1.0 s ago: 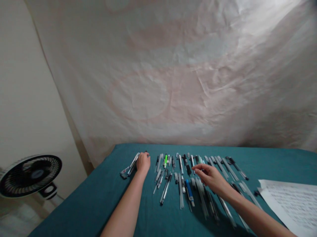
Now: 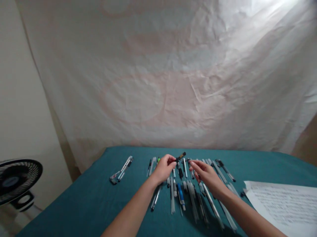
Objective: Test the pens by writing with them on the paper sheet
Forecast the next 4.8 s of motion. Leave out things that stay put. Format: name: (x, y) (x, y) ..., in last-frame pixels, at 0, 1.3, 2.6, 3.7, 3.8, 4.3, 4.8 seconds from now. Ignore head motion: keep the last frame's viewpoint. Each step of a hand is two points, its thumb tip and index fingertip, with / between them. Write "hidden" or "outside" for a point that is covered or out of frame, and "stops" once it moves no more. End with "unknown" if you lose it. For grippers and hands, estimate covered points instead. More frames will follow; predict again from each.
black pen: (177, 159) (186, 170) hidden (181, 171) stops
left hand: (176, 163)/(176, 160) (188, 169)/(190, 179) unknown
right hand: (192, 163)/(188, 163) (198, 159)/(195, 163) (189, 169)/(188, 173) (184, 176)/(184, 186) (184, 177)/(185, 187) (185, 174)/(185, 182) (184, 177)/(186, 183)

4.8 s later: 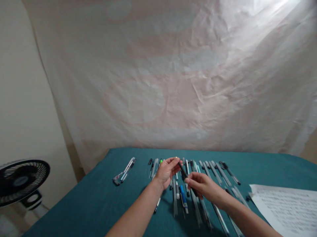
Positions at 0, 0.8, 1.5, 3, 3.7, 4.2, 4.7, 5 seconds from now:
black pen: (185, 174) (184, 175) (183, 177) (184, 177) (184, 175) (184, 172) (158, 156) (144, 167)
left hand: (177, 160)/(179, 160) (172, 154)/(174, 154) (149, 166)/(147, 164) (180, 164)/(180, 166) (161, 148)/(162, 150) (182, 161)/(183, 164) (161, 151)/(162, 155) (147, 160)/(147, 160)

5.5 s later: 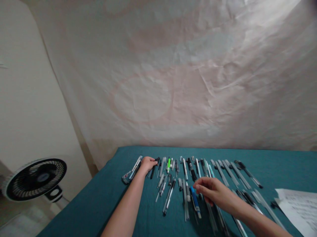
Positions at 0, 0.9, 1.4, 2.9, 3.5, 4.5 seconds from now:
clear pen with black grip: (135, 169) (138, 163) (149, 158) (189, 209) (168, 191) (140, 200)
left hand: (156, 160)/(155, 158) (143, 163)/(141, 160) (155, 155)/(155, 154) (196, 193)/(202, 210) (180, 189)/(178, 188) (160, 173)/(161, 182)
right hand: (195, 186)/(195, 191) (195, 188)/(195, 193) (194, 187)/(194, 192) (199, 184)/(197, 191) (196, 187)/(191, 189) (192, 193)/(191, 199)

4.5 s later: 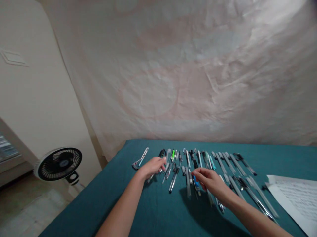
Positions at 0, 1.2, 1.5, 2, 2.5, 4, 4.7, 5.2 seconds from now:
clear pen with black grip: (155, 172) (189, 173) (191, 174) (191, 174) (191, 174) (190, 178) stops
thin ink refill: hidden hidden hidden hidden hidden hidden (180, 163) (153, 180)
left hand: (167, 158)/(168, 165) (181, 160)/(183, 159) (181, 161)/(182, 161) (182, 163)/(183, 163) (183, 163)/(184, 164) (163, 170)/(160, 175) (177, 157)/(178, 159) (161, 163)/(159, 167)
right hand: (194, 172)/(193, 177) (188, 182)/(194, 185) (193, 172)/(192, 184) (192, 172)/(192, 181) (191, 173)/(191, 181) (190, 175)/(191, 183) stops

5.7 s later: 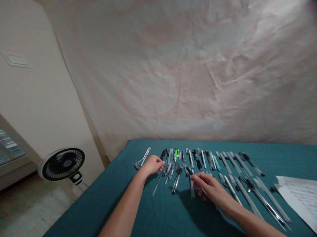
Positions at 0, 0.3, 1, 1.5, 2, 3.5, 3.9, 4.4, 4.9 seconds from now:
clear pen with black grip: (194, 178) (194, 181) (153, 181) (157, 181) stops
white pen: (146, 157) (146, 157) (146, 157) (146, 157) (147, 156) (203, 193) (203, 184) (193, 181) (159, 165)
left hand: (167, 163)/(166, 169) (193, 171)/(195, 175) (162, 174)/(158, 176) (156, 161)/(154, 162) (148, 160)/(148, 158) (202, 175)/(203, 185) (200, 174)/(199, 187) (200, 174)/(199, 174) (165, 162)/(165, 164)
right hand: (194, 177)/(192, 184) (194, 176)/(190, 182) (190, 185)/(188, 199) (190, 186)/(188, 200) (189, 187)/(188, 200) (201, 169)/(197, 174) (202, 169)/(201, 178) (203, 168)/(198, 171) (202, 169)/(195, 171)

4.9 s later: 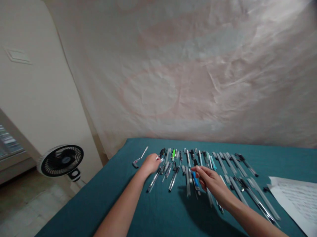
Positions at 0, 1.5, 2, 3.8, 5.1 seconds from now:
white pen: (156, 161) (188, 177) (190, 173) (177, 173) (177, 174)
left hand: (162, 161)/(162, 163) (181, 160)/(185, 162) (183, 161)/(187, 161) (155, 171)/(151, 171) (175, 161)/(176, 163)
right hand: (198, 167)/(191, 169) (188, 180)/(187, 188) (192, 179)/(193, 187) (180, 180)/(186, 184) (180, 180)/(184, 185)

